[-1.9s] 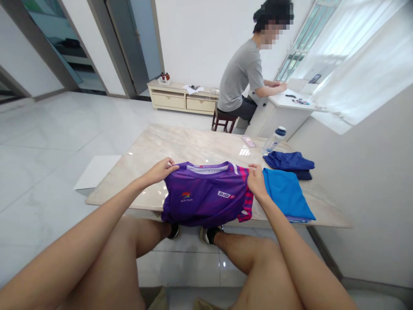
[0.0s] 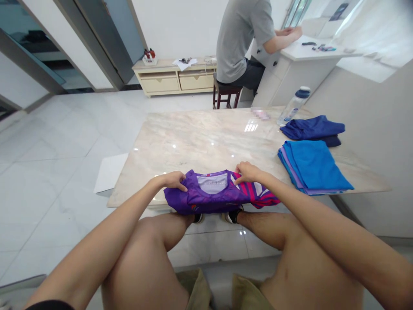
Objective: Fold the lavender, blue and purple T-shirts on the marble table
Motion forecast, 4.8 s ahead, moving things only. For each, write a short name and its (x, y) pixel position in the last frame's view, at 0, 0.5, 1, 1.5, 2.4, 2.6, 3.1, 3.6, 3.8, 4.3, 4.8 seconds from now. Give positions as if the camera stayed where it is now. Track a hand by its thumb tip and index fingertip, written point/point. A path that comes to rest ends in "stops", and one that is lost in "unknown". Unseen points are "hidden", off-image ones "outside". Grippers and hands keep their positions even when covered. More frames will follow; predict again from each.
purple T-shirt with pink patterned sleeve: (214, 193) (216, 191) (212, 192) (204, 201) (206, 170) (203, 166) (212, 170) (207, 168) (207, 168) (207, 170) (206, 174)
left hand: (187, 191)/(182, 187) (189, 172)/(186, 173) (79, 87)/(95, 104) (76, 165)/(89, 162) (140, 136)/(141, 141) (156, 127)/(156, 132) (176, 130)/(171, 128) (188, 168)/(184, 157) (187, 169)/(183, 158) (183, 181)/(180, 169) (160, 214)/(163, 211)
right hand: (235, 183)/(237, 175) (250, 174)/(254, 174) (384, 93)/(362, 89) (341, 137)/(313, 137) (275, 131)/(272, 135) (259, 125)/(261, 133) (243, 123)/(249, 122) (231, 169)/(228, 158) (230, 169)/(227, 158) (235, 179)/(233, 168) (257, 201)/(252, 199)

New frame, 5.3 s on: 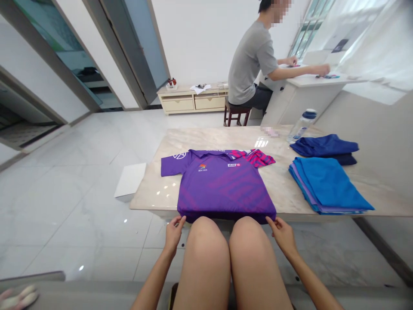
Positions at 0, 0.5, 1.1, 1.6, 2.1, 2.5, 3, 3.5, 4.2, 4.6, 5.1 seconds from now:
purple T-shirt with pink patterned sleeve: (223, 183) (223, 185) (222, 186) (221, 186) (217, 187) (217, 188) (220, 188) (220, 188) (215, 188) (218, 189) (221, 188)
left hand: (187, 215)/(185, 219) (183, 211)/(180, 212) (201, 166)/(202, 164) (207, 152)/(207, 148) (165, 177)/(161, 171) (170, 184)/(169, 177) (168, 183)/(167, 177) (168, 184)/(169, 178) (168, 184)/(169, 179) (164, 182)/(164, 178) unknown
right hand: (265, 216)/(270, 225) (276, 218)/(275, 216) (237, 167)/(237, 168) (237, 154)/(237, 152) (282, 177)/(278, 174) (277, 174)/(279, 174) (284, 151)/(286, 151) (262, 156)/(263, 153) (237, 179)/(238, 170) (271, 179)/(269, 180) (270, 177)/(269, 182)

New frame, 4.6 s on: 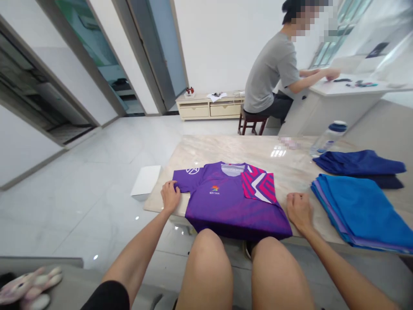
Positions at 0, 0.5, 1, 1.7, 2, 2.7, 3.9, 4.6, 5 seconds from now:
purple T-shirt with pink patterned sleeve: (229, 200) (234, 200) (239, 199) (236, 199) (236, 196) (232, 176) (232, 188) (237, 193) (237, 193)
right hand: (290, 195)/(287, 196) (289, 193)/(286, 198) (288, 193)/(285, 198) (283, 181)/(282, 185) (262, 179)/(266, 174) (268, 133)/(269, 131) (275, 197)/(271, 200) (279, 181)/(279, 183) (294, 197)/(290, 199)

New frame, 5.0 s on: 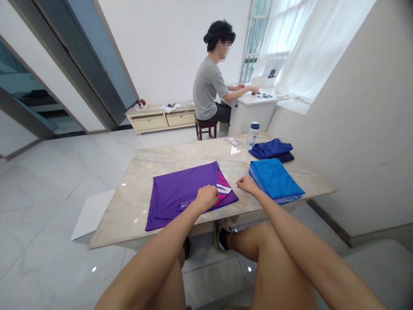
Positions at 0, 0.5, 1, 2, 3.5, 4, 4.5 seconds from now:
purple T-shirt with pink patterned sleeve: (187, 194) (189, 193) (191, 197) (177, 201) (174, 201) (175, 202) (179, 202)
left hand: (213, 197)/(216, 199) (232, 193)/(231, 189) (234, 196)/(231, 194) (167, 206)/(165, 213) (151, 211)/(151, 209) (156, 199)/(157, 203) (171, 192)/(166, 197)
right hand: (240, 184)/(238, 187) (243, 185)/(241, 189) (227, 178)/(229, 187) (180, 173)/(182, 180) (191, 182)/(195, 186) (190, 198)/(190, 201) unknown

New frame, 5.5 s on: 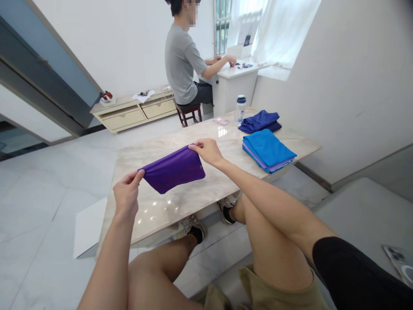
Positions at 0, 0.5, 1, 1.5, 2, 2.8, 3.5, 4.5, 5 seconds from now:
purple T-shirt with pink patterned sleeve: (174, 169) (169, 166) (181, 193) (184, 195) (183, 194) (268, 164) (296, 115) (274, 144) (274, 144)
left hand: (144, 170)/(140, 172) (141, 169)/(137, 173) (155, 184)/(149, 189) (170, 203)/(159, 208) (160, 200)/(156, 209) (173, 182)/(170, 187) (176, 183)/(170, 190) (212, 237)/(204, 215) (207, 237)/(198, 217)
right hand: (188, 146)/(190, 149) (185, 145)/(189, 150) (194, 165)/(199, 169) (199, 189)/(204, 188) (193, 183)/(199, 183) (269, 144)/(273, 147) (318, 101)/(315, 105) (306, 220)/(317, 231) unknown

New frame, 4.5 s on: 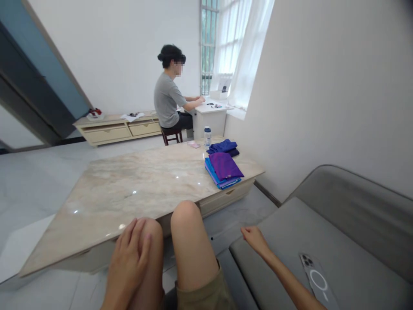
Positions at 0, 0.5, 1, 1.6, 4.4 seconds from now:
purple T-shirt with pink patterned sleeve: (225, 165) (225, 165) (225, 165) (225, 165) (204, 150)
left hand: (144, 237)/(144, 219) (139, 237)/(138, 221) (146, 238)/(140, 221) (129, 266)/(115, 245) (118, 237)/(122, 227)

